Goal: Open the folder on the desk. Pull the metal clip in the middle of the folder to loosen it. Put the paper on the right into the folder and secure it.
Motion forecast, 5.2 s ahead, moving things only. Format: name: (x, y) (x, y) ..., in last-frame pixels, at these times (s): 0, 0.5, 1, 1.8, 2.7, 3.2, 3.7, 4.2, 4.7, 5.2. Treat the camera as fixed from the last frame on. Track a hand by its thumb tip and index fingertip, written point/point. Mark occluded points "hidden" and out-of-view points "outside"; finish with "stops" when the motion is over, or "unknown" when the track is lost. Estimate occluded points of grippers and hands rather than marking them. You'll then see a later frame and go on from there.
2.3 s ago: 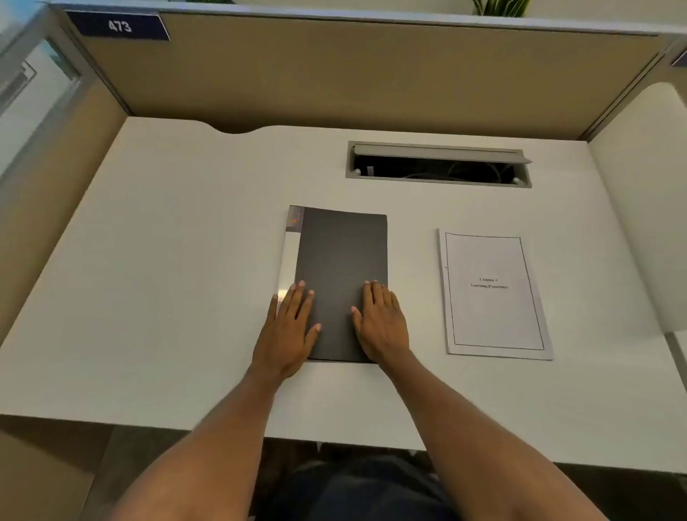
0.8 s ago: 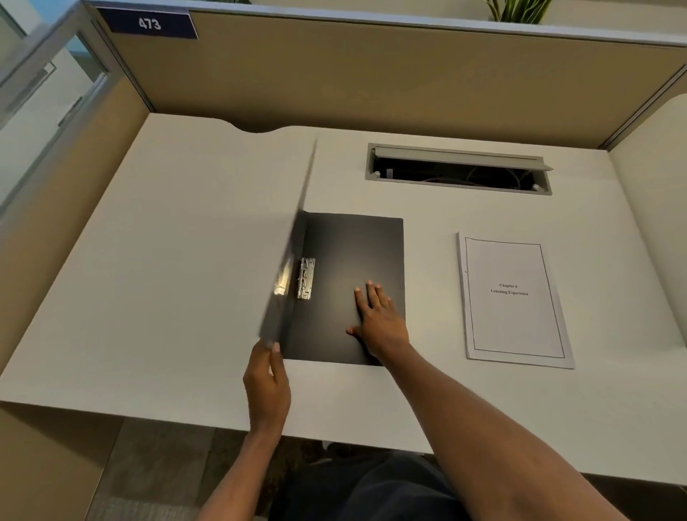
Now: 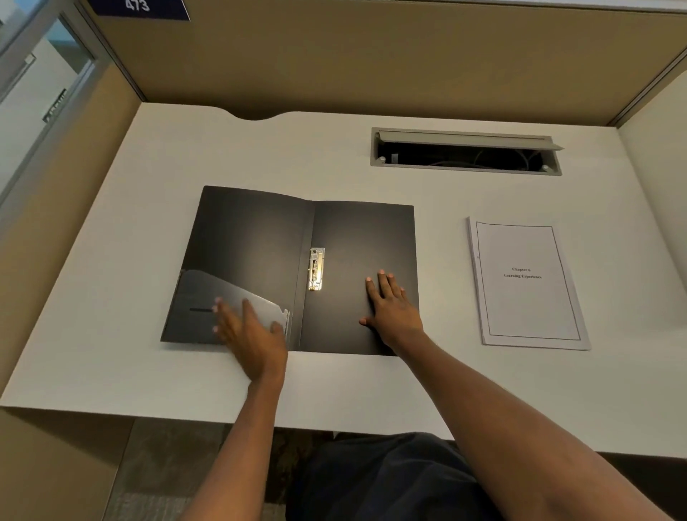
left hand: (277, 321)/(247, 302) (330, 312)/(278, 271) (319, 300)/(279, 272) (327, 307)/(280, 272) (330, 310)/(279, 271) (331, 306)/(280, 272) (355, 286)/(325, 260) (473, 280)/(452, 254) (504, 282)/(475, 257) (499, 273)/(495, 278)
right hand: (361, 316)/(372, 275) (360, 316)/(371, 275) (310, 282)/(345, 258) (310, 272)/(331, 258) (322, 236)/(315, 236) (334, 238)/(322, 226) (379, 243)/(377, 222) (510, 264)/(517, 250) (563, 281)/(579, 276) (555, 288)/(570, 280)

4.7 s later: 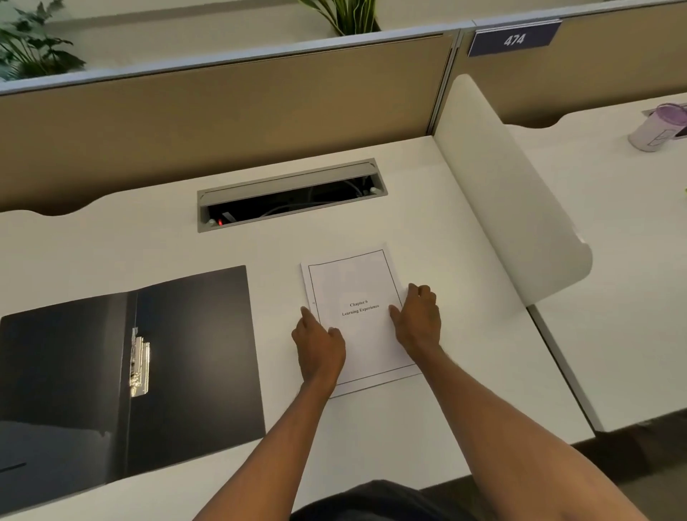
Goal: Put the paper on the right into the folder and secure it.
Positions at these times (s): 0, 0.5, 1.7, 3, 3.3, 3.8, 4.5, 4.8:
white printed paper stack: (362, 318) (358, 319) (302, 321) (208, 354) (204, 357) stops
left hand: (328, 330)/(300, 309) (327, 319)/(324, 325) (251, 336)/(251, 329) (142, 407)/(117, 351) (136, 403)/(118, 352) (113, 377)/(114, 351) (135, 309)/(139, 313) (141, 304)/(146, 294)
right hand: (394, 307)/(409, 296) (391, 314)/(403, 301) (342, 310)/(365, 321) (237, 350)/(237, 351) (230, 353)/(237, 351) (221, 343)/(240, 343) (231, 351)/(246, 337) (232, 353)/(245, 340)

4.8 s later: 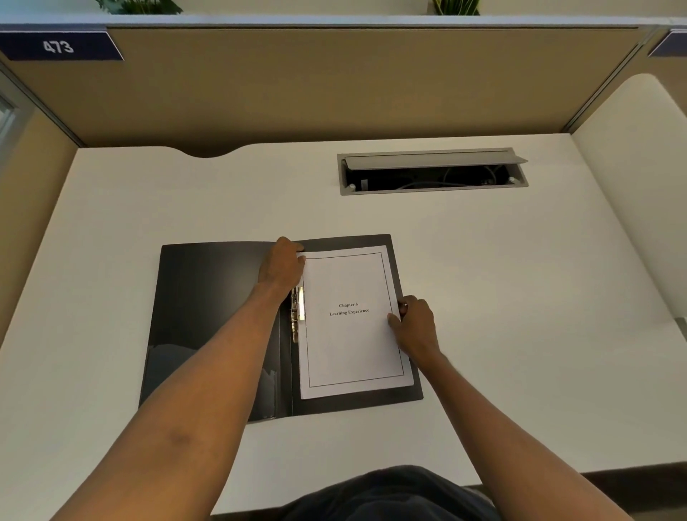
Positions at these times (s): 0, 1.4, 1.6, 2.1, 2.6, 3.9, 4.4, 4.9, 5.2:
left hand: (300, 255)/(299, 247) (328, 257)/(338, 250) (325, 258)/(336, 251) (295, 250)/(295, 247) (293, 260)/(295, 254) (286, 282)/(286, 289) (288, 317)/(290, 317) (294, 332)/(286, 343) (295, 333)/(284, 346)
right hand: (391, 316)/(400, 305) (372, 403)/(363, 397) (372, 399)/(362, 395) (396, 316)/(397, 308) (384, 319)/(391, 295) (375, 327)/(383, 297) stops

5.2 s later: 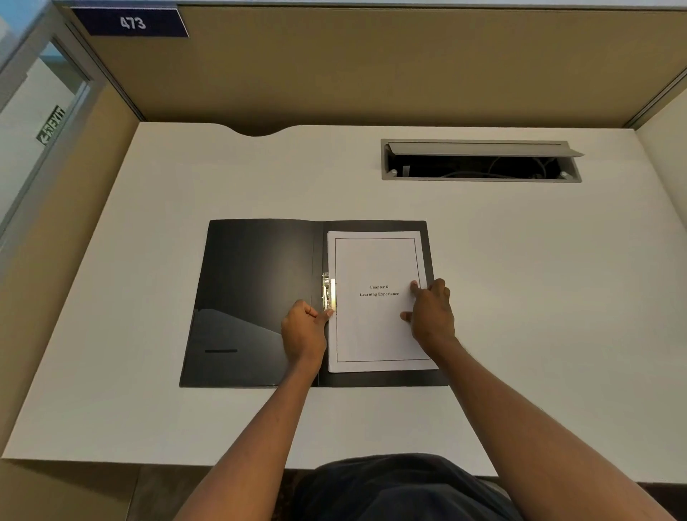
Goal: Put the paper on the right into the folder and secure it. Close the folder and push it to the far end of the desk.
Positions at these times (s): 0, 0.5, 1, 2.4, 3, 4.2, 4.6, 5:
dark gray clip folder: (317, 302) (317, 302) (317, 302) (315, 299) (374, 309) (383, 304) stops
left hand: (329, 308)/(318, 319) (327, 309)/(318, 319) (328, 311)/(321, 318) (192, 252)/(189, 265) (352, 209)/(340, 220) (389, 318)/(381, 277) (383, 311)/(378, 276) (351, 308)/(326, 279)
right hand: (406, 314)/(417, 284) (406, 314)/(417, 284) (404, 315)/(419, 284) (354, 366)/(349, 332) (367, 260)/(367, 235) (414, 322)/(430, 292) (390, 325)/(402, 291) (390, 328)/(402, 292)

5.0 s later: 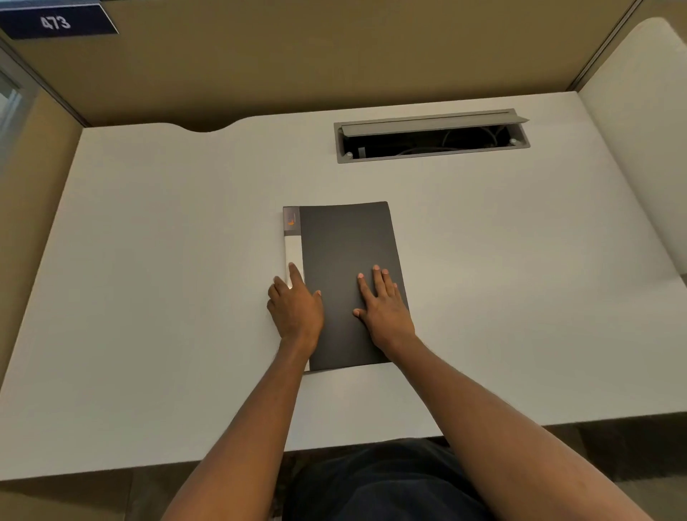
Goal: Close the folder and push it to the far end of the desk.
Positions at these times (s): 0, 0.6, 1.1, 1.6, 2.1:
dark gray clip folder: (346, 285) (347, 287) (339, 269) (292, 212) (280, 176)
left hand: (316, 292)/(288, 266) (309, 280)/(291, 272) (291, 266)/(279, 254) (246, 207)/(240, 209) (240, 170)/(229, 172)
right hand: (356, 307)/(364, 270) (359, 309)/(381, 271) (360, 278)/(395, 247) (308, 220)/(336, 194) (294, 180)/(323, 160)

